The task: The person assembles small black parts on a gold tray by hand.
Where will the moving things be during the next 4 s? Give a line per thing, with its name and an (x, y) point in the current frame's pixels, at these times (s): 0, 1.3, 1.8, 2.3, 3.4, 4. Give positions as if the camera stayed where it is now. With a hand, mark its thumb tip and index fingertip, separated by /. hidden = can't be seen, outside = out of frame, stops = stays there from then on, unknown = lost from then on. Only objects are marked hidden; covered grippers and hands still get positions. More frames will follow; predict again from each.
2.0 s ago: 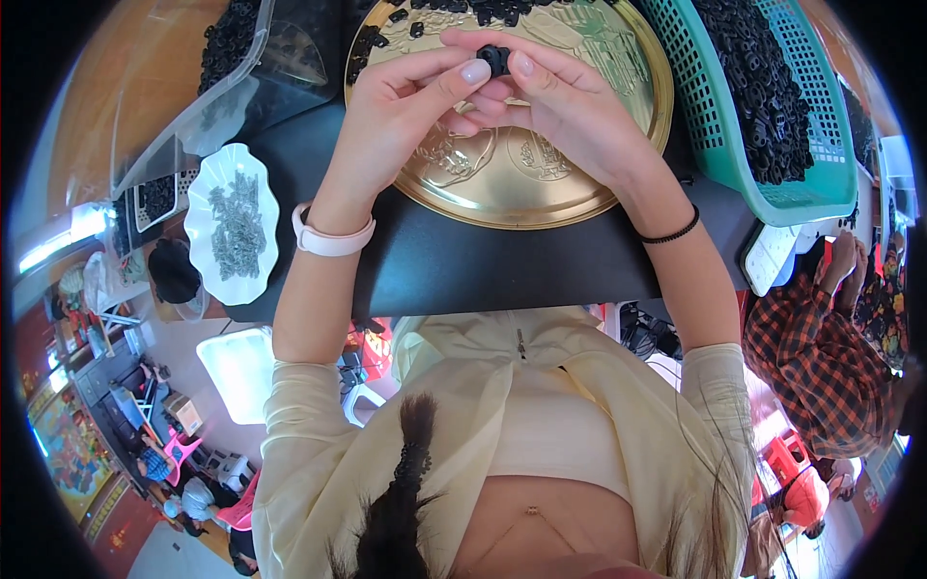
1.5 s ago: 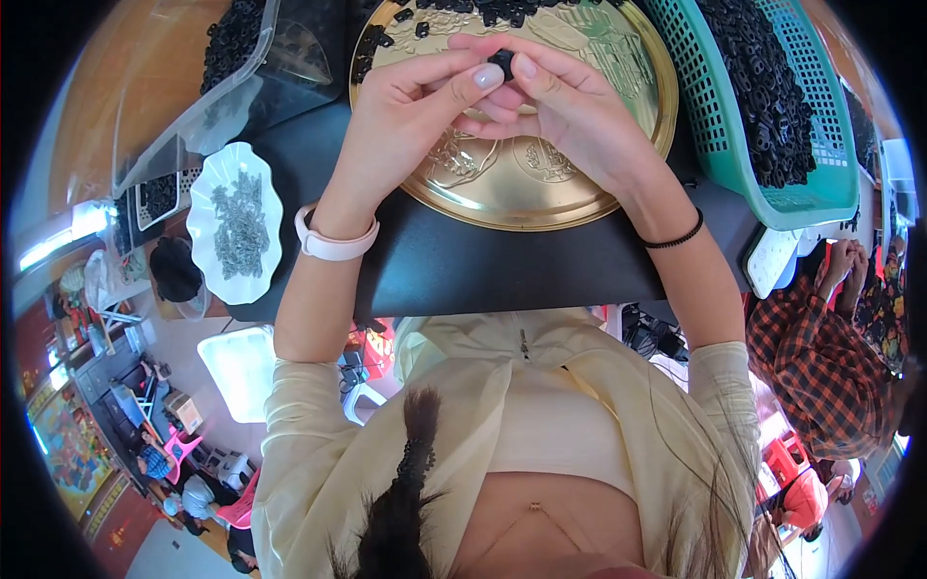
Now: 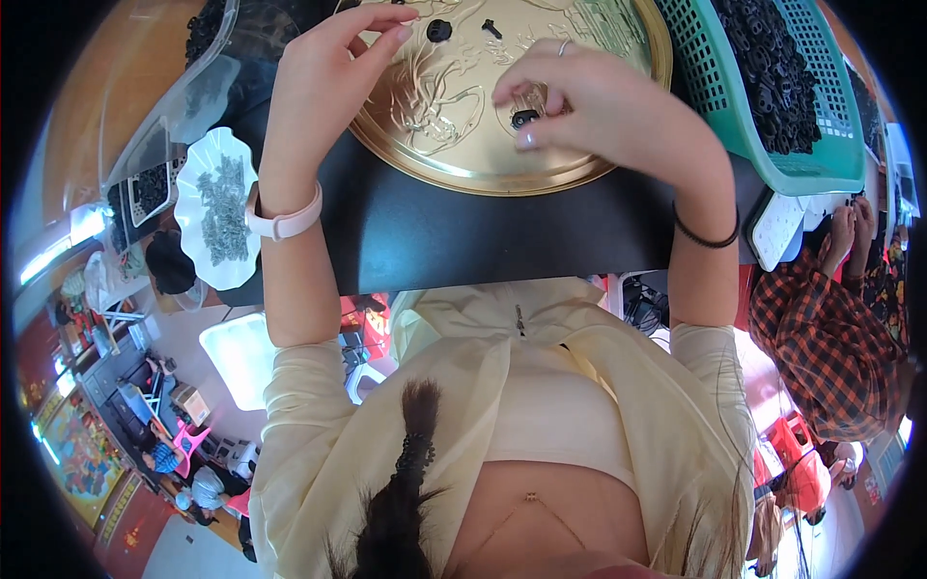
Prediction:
black oval cord lock shell: hidden hidden hidden hidden outside (518, 27)
left hand: (412, 38)/(417, 12) (443, 20)/outside outside (374, 60)/(387, 31) (415, 49)/(412, 43) (452, 52)/(436, 37)
right hand: (534, 111)/(514, 85) (718, 0)/outside outside outside outside (490, 43)/(482, 31)

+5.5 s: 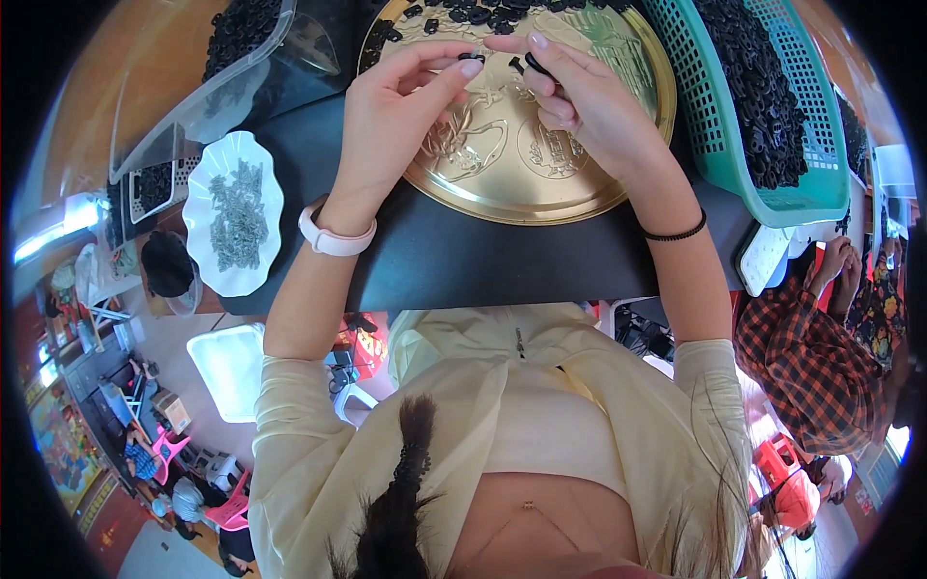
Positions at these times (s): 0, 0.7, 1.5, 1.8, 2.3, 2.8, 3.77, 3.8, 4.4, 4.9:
black oval cord lock shell: (537, 64) (508, 54) (497, 59) (497, 54) (489, 55) (478, 58) (493, 63) (492, 57) hidden hidden
small black plastic insert: (472, 59) (467, 43) (479, 55) (483, 61) (485, 65) (493, 67) hidden hidden hidden hidden
left hand: (469, 69)/(467, 49) (463, 63)/(464, 36) (473, 65)/(470, 51) (483, 75)/(484, 71) (469, 67)/(487, 72) (466, 73)/(473, 55) (473, 77)/(499, 70) (473, 73)/(499, 67) (465, 62)/(465, 46) (457, 59)/(453, 51)
right hand: (537, 46)/(494, 44) (516, 59)/(497, 49) (504, 67)/(498, 47) (507, 66)/(500, 37) (507, 77)/(487, 34) (506, 65)/(499, 45) (515, 51)/(460, 63) (518, 47)/(464, 57) (636, 21)/outside (511, 33)/(513, 20)

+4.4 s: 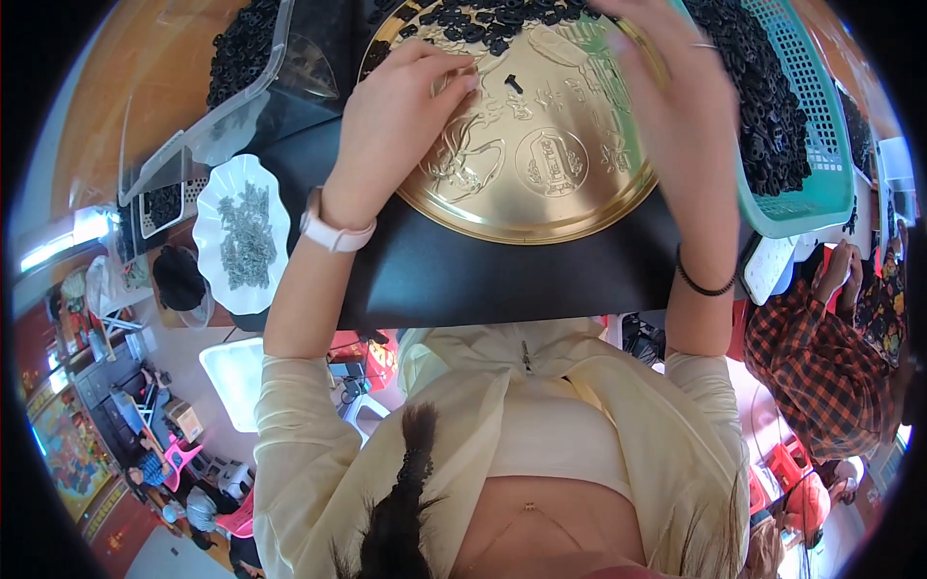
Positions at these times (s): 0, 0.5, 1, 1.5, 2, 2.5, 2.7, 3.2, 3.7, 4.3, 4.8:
small black plastic insert: hidden (506, 44) (497, 70) (503, 91) (551, 69) (544, 68) (547, 64) (565, 48) (548, 55) (522, 81) (517, 87)
black oval cord lock shell: hidden hidden hidden hidden hidden hidden hidden (542, 171) (516, 119) (488, 74) (500, 100)
left hand: (467, 82)/(466, 64) (459, 78)/(454, 71) (480, 81)/(479, 65) (493, 98)/(483, 86) (442, 23)/(454, 0) outside outside (479, 63)/(489, 56) (516, 145)/(520, 120) (466, 87)/(480, 64) (481, 97)/(478, 84)
right hand: (635, 36)/outside (512, 49)/(514, 36) (507, 71)/(502, 56) (516, 92)/(508, 77) (555, 77)/(542, 55) (549, 76)/(537, 58) (553, 71)/(542, 53) (572, 53)/(562, 38) (562, 57)/(552, 47) (532, 89)/(528, 68) (528, 96)/(522, 80)

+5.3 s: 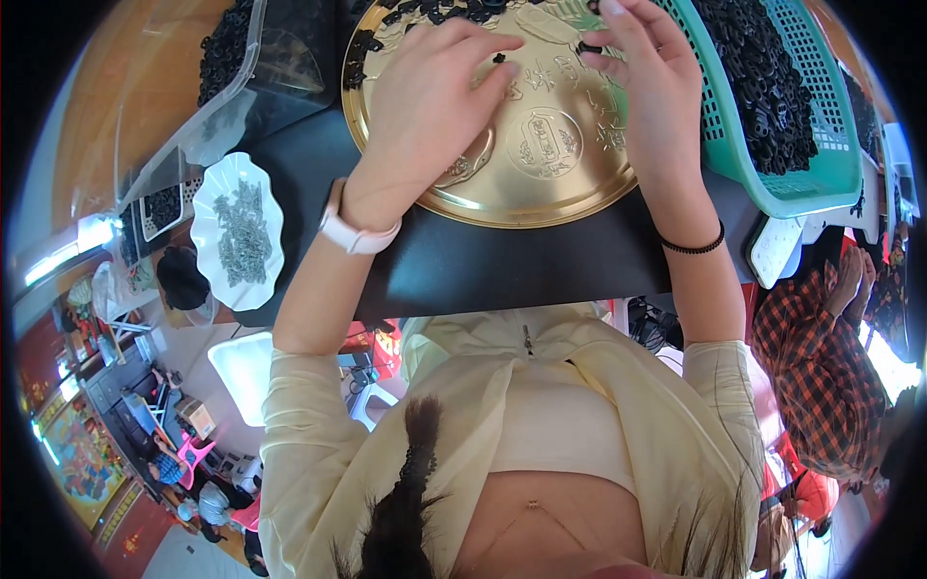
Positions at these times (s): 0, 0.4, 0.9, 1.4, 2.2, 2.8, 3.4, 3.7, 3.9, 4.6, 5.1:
small black plastic insert: (595, 6) (619, 2) (522, 49) (502, 63) (500, 66) hidden hidden hidden hidden hidden hidden
black oval cord lock shell: (588, 49) (589, 50) (474, 48) (484, 59) (484, 66) (491, 83) (508, 52) hidden hidden hidden hidden
left hand: (511, 65)/(513, 45) (587, 52)/(586, 36) (453, 54)/(472, 46) (453, 65)/(479, 58) (467, 73)/(473, 47) (470, 83)/(490, 60) (455, 43)/(476, 38) (417, 28)/(409, 11) (411, 28)/(404, 25) (455, 75)/(456, 54) (464, 66)/(463, 50)
right hand: (613, 6)/outside (630, 1)/outside (535, 52)/(532, 33) (514, 73)/(508, 57) (512, 71)/(503, 53) (503, 78)/(455, 52) (535, 49)/(512, 25) outside (523, 106)/(503, 85) (502, 80)/(503, 59) (509, 68)/(501, 57)

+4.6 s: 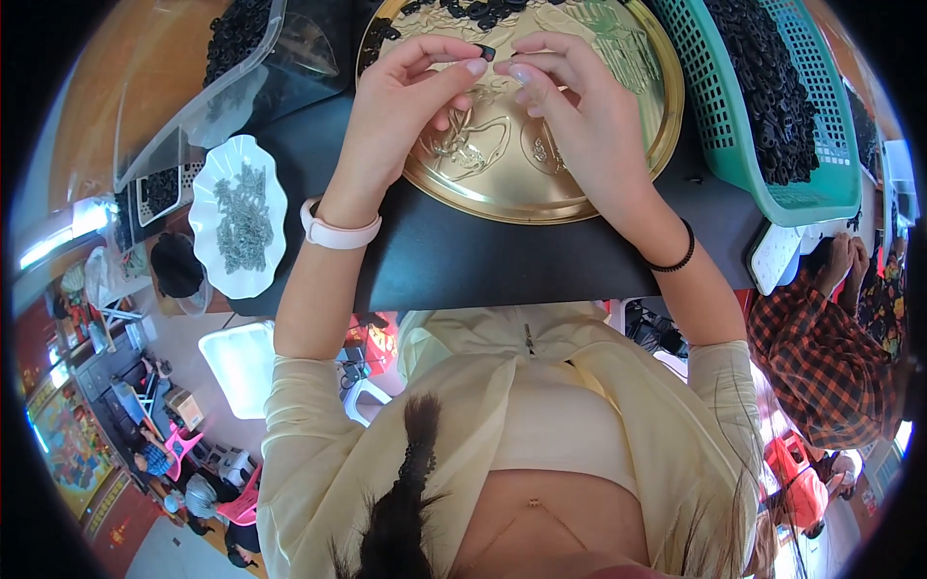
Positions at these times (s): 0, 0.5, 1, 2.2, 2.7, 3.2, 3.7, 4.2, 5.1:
small black plastic insert: (485, 52) (493, 49) (505, 59) (507, 53) (545, 43) (590, 32) (575, 31) (574, 32) (553, 28)
black oval cord lock shell: hidden hidden hidden hidden hidden hidden hidden outside (524, 16)
left hand: (473, 68)/(474, 48) (485, 60)/(482, 44) (501, 71)/(496, 59) (500, 69)/(501, 59) (514, 67)/(518, 56) outside outside outside (507, 16)/(524, 7)
right hand: (520, 76)/(522, 56) (528, 65)/(520, 53) (532, 63)/(527, 49) (530, 63)/(520, 49) (558, 43)/(543, 40) (601, 25)/(586, 17) (584, 33)/(573, 23) (581, 34)/(570, 24) (561, 39)/(551, 18)

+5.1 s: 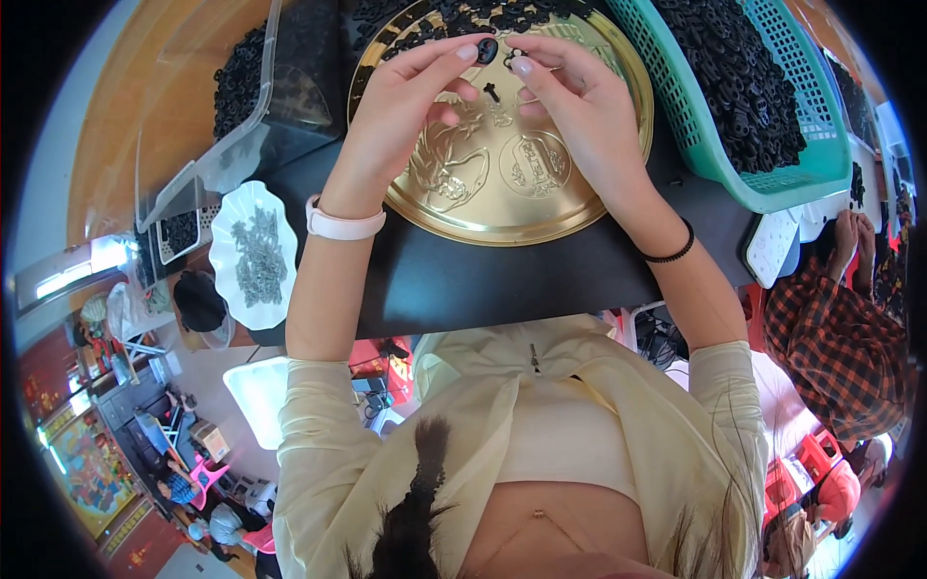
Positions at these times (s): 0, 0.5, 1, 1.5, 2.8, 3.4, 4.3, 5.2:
black oval cord lock shell: (485, 52) (492, 61) (488, 70) (489, 87) (610, 99) (526, 82) hidden hidden
small black plastic part: hidden hidden hidden hidden (439, 50) (481, 63) (410, 47) hidden
left hand: (468, 55)/(485, 42) (471, 65)/(485, 52) (474, 78)/(484, 57) (472, 98)/(490, 82) (443, 54)/(441, 42) (466, 82)/(468, 52) (442, 46)/(441, 30) (496, 19)/(497, 3)
right hand: (520, 69)/(510, 49) (515, 77)/(506, 49) (512, 79)/(503, 50) (494, 95)/(463, 68) (621, 106)/(603, 84) (531, 84)/(515, 67) (754, 26)/outside (541, 105)/(531, 88)

